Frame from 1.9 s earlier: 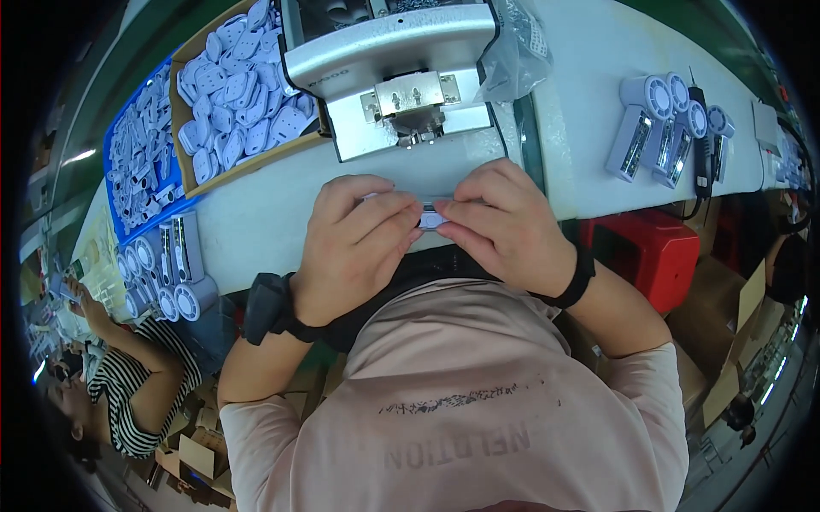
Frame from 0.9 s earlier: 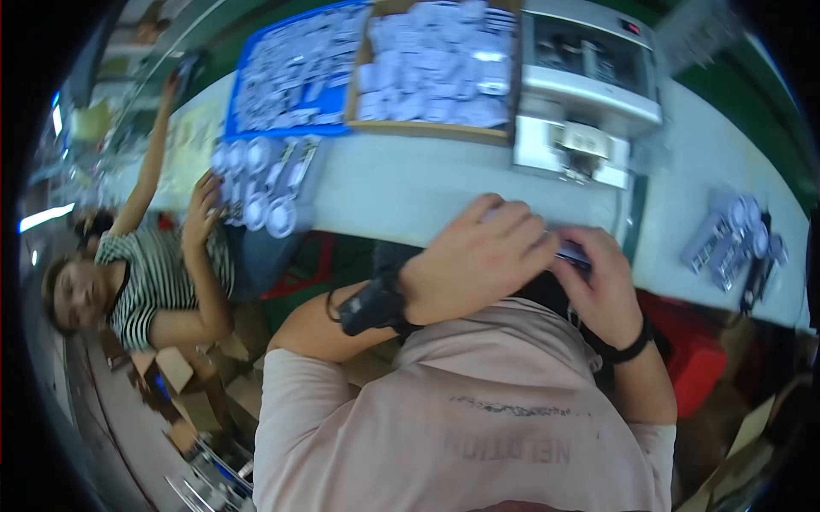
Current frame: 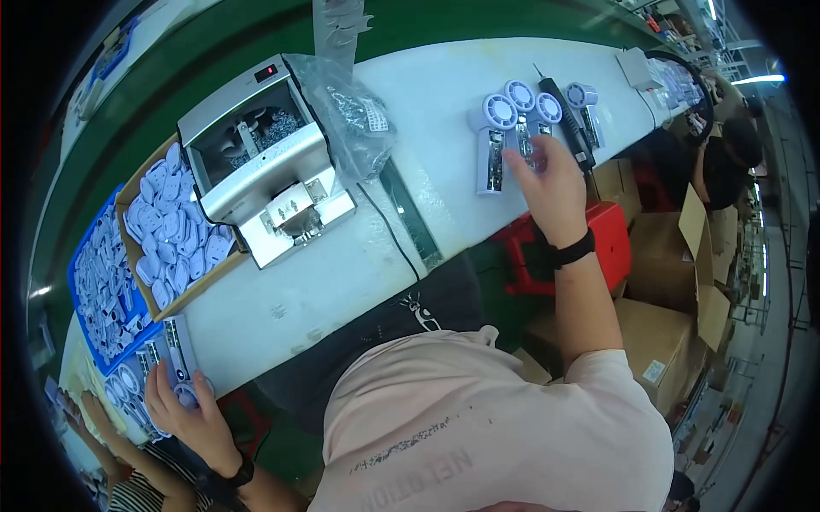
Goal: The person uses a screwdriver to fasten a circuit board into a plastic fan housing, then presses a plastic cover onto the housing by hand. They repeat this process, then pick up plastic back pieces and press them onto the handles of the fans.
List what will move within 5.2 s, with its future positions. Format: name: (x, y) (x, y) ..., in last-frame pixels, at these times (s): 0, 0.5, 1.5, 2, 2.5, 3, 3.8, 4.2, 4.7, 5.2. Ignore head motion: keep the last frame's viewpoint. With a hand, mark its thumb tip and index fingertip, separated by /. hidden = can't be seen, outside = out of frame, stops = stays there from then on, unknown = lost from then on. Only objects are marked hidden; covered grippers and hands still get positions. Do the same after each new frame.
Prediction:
lavender handheld fan: (493, 141) (490, 173) (321, 298) (325, 295) (338, 289) (337, 290) (355, 306) (360, 310) (345, 304) (310, 347)
small lavender handle cover: hidden hidden (319, 359) (336, 289) (349, 287) (348, 289) (357, 318) (354, 313) (351, 306) (313, 352)
left hand: (189, 377)/(163, 363) (172, 317)/(150, 296) (321, 372)/(302, 352) (325, 327)/(303, 299) (346, 307)/(338, 284) (343, 308)/(337, 288) (357, 336)/(343, 293) (358, 337)/(345, 294) (350, 321)/(338, 271) (318, 367)/(317, 342)
right hand: (503, 157)/(524, 141) (511, 192)/(509, 166) (369, 344)/(345, 316) (373, 285)/(350, 277) (375, 289)/(359, 275) (372, 289)/(358, 272) (379, 315)/(355, 291) (383, 320)/(361, 296) (377, 309)/(349, 282) (393, 291)/(361, 253)

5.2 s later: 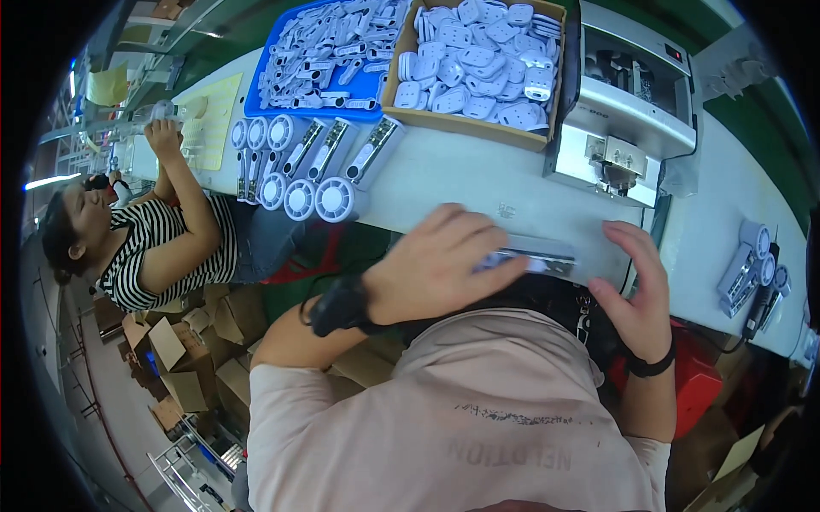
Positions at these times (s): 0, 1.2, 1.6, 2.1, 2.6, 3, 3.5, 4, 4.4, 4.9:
lavender handheld fan: (502, 256) (407, 179) stops
lavender handheld fan: (743, 259) (712, 281) (561, 248) (566, 244) (569, 239) (570, 241) (575, 245) (575, 244) (576, 256) (566, 273)
small lavender handle cover: (506, 262) (416, 171) stops
small lavender handle cover: hidden hidden (340, 58) (366, 40) (580, 283) (576, 250) (577, 256) (575, 254) (572, 261) hidden
left hand: (487, 275)/(523, 260) (422, 113)/(423, 78) (347, 66)/(350, 52) (381, 56)/(373, 44) (546, 295)/(571, 282) (556, 259)/(577, 232) (555, 263)/(576, 241) (549, 262)/(565, 248) (549, 272)/(574, 252) (541, 290)/(560, 251)
right hand: (599, 283)/(609, 235) (715, 323)/(727, 306) (596, 276)/(602, 243) (604, 278)/(620, 242) (588, 301)/(591, 277) (588, 268)/(589, 249) (584, 276)/(588, 251) (581, 271)/(589, 248) (577, 280)/(586, 257) (567, 295)/(572, 261)

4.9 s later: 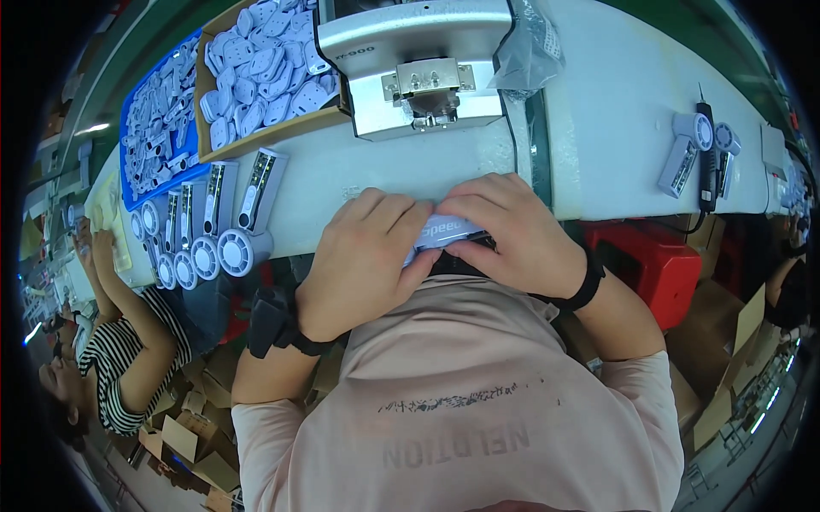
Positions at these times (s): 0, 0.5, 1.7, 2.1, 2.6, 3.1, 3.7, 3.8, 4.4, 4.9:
lavender handheld fan: (433, 233) (441, 204) (163, 255) (158, 257) (149, 259) (137, 263) stops
lavender handheld fan: (685, 152) (685, 152) (685, 152) (685, 152) (689, 148) (415, 189) stops
small lavender handle cover: hidden hidden hidden hidden hidden hidden hidden (162, 112) (442, 248) (439, 189)
left hand: (427, 256)/(427, 209) (436, 243)/(440, 193) (152, 242)/(150, 246) (129, 267)/(122, 250) (353, 247)/(344, 213) (276, 117)/(265, 83) (180, 115)/(176, 102) (163, 117)/(158, 105) (423, 266)/(421, 251) (404, 225)/(402, 181)
right hand: (459, 249)/(445, 213) (473, 221)/(462, 185) (578, 165)/(575, 120) (644, 150)/(662, 133) (666, 179)/(672, 163) (474, 205)/(450, 165) (497, 210)/(489, 154) (504, 210)/(500, 153) (458, 261)/(448, 229) (469, 205)/(460, 185)

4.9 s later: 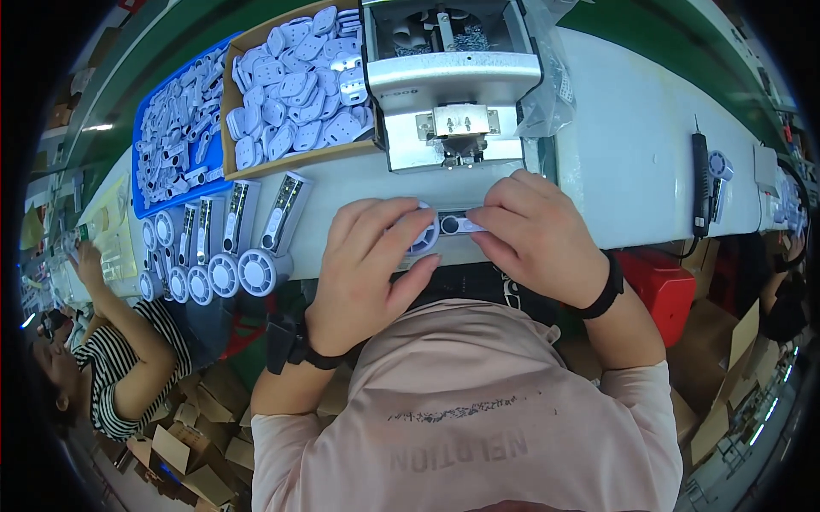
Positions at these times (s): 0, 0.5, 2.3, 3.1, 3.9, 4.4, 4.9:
lavender handheld fan: (443, 225) (455, 223) (452, 248) (443, 223) (126, 272) hidden hidden
lavender handheld fan: (719, 180) (719, 180) (719, 180) (719, 180) (719, 180) (719, 180) (725, 197)
small lavender handle cover: (460, 224) (464, 226) (462, 258) (455, 226) hidden hidden hidden
left hand: (426, 256)/(429, 216) (446, 241)/(455, 216) (450, 271)/(457, 239) (432, 249)/(455, 206) (132, 278)/(124, 270) (126, 251)/(125, 246) (200, 197)/(179, 166)
right hand: (486, 239)/(479, 221) (485, 241)/(483, 220) (475, 271)/(462, 235) (486, 241)/(475, 200) (486, 231)/(472, 186) (648, 176)/(660, 154) (721, 212)/(734, 209)

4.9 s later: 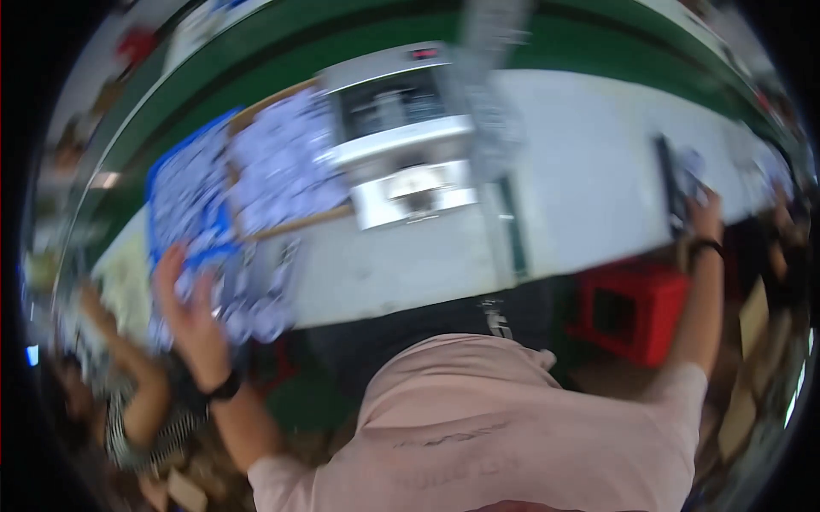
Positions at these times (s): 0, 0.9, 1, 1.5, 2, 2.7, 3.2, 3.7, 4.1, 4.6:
lavender handheld fan: (694, 179) (416, 280) (414, 281) (412, 283) (413, 286) (423, 284) (422, 288) (427, 300) (428, 299) (427, 292)
small lavender handle cover: hidden (192, 223) (194, 232) (437, 323) (425, 282) (430, 287) (431, 289) (430, 310) (430, 312) (428, 302)
left hand: (208, 273)/(187, 246) (191, 232)/(191, 220) (205, 247)/(199, 223) (423, 337)/(423, 331) (414, 305)/(409, 276) (417, 301)/(418, 278) (417, 305)/(418, 286) (428, 321)/(425, 281) (429, 323)/(426, 285) (421, 312)/(417, 276)
right hand: (694, 195)/(706, 187) (453, 288)/(431, 258) (454, 294)/(433, 260) (452, 329)/(440, 309) (451, 290)/(440, 274) (450, 293)/(439, 277) (447, 300)/(437, 278) (452, 311)/(437, 284) (454, 312)/(436, 287) (450, 304)/(434, 275)

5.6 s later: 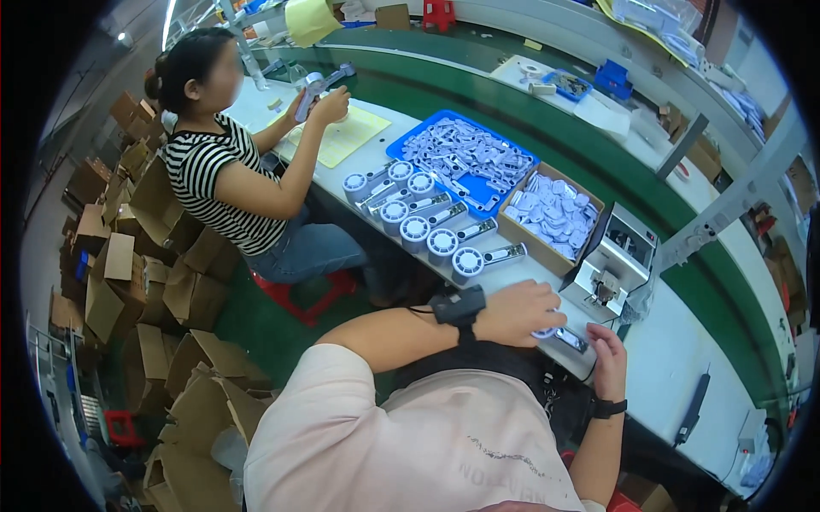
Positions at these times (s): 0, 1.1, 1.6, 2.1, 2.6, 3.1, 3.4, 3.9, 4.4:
lavender handheld fan: hidden hidden (352, 168) (355, 160) (421, 174) (591, 324) (587, 331) (587, 330) (601, 334)
lavender handheld fan: (559, 335) (489, 258) stops
small lavender handle cover: (565, 337) hidden (496, 256) stops
lavender plastic back piece: hidden hidden hidden hidden hidden hidden hidden (525, 205) (597, 324)
left hand: (534, 337)/(560, 321) (420, 231)/(421, 208) (517, 331)/(526, 318) (366, 164)/(362, 155) (421, 206)/(429, 184) (558, 337)/(578, 307) (510, 254)/(516, 238) (520, 213)/(525, 203) (595, 342)/(609, 324)
right hand: (593, 341)/(591, 327) (578, 336)/(577, 328) (588, 342)/(586, 334) (592, 352)/(588, 344) (578, 351)/(583, 335) (593, 352)/(610, 331) (584, 359)/(597, 331) (582, 358)/(596, 332) (579, 359)/(591, 335)

